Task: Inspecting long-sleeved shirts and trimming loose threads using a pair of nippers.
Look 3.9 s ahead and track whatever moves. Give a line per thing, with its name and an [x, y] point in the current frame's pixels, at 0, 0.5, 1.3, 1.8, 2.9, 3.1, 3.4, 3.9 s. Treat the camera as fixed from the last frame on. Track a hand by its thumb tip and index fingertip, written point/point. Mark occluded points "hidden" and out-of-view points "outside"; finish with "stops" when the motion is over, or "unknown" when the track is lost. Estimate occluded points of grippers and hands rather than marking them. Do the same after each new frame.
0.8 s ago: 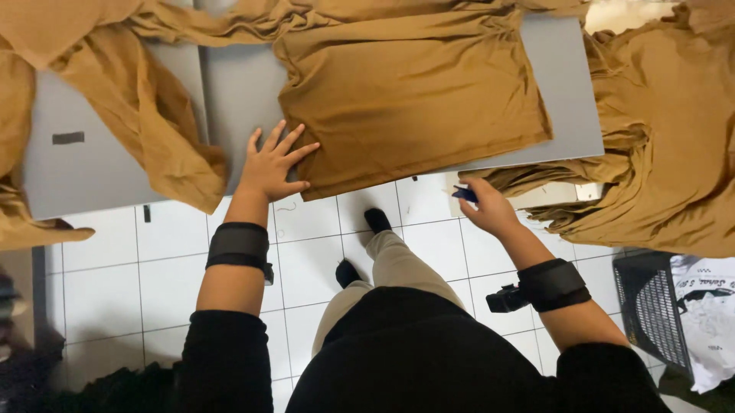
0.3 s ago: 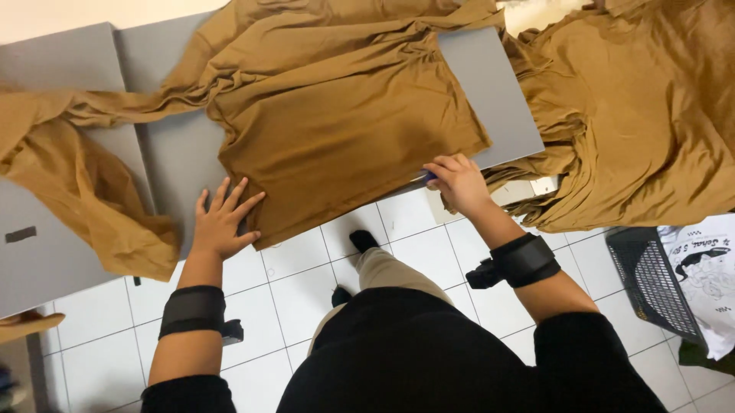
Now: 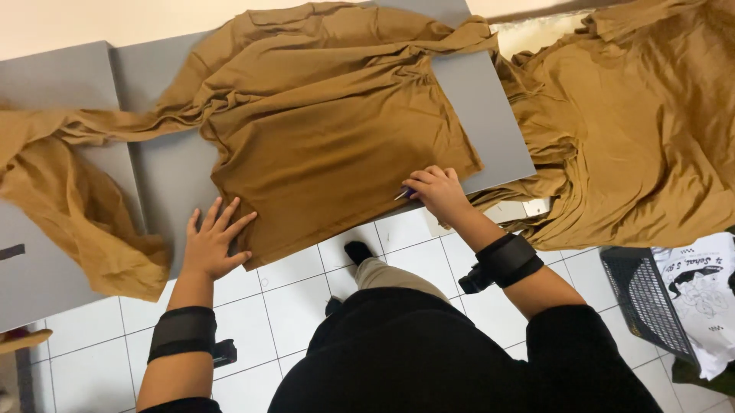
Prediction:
brown long-sleeved shirt: [335, 132] [337, 133] [335, 133] [339, 131] [343, 119] [342, 120] [340, 131] [332, 125]
blue thread nippers: [408, 193] [409, 193] [416, 191] [425, 198] [438, 253] [425, 243] [420, 216] [463, 204]
left hand: [252, 256]/[253, 215] [255, 256]/[257, 215] [252, 255]/[253, 215] [252, 252]/[253, 212] [248, 243]/[251, 205] [248, 243]/[250, 205] [250, 242]/[248, 206] [241, 263]/[239, 231]
right hand: [413, 196]/[407, 184] [414, 196]/[408, 185] [422, 198]/[417, 183] [430, 206]/[424, 191] [431, 255]/[434, 249] [421, 241]/[414, 226] [422, 218]/[417, 192] [468, 206]/[464, 192]

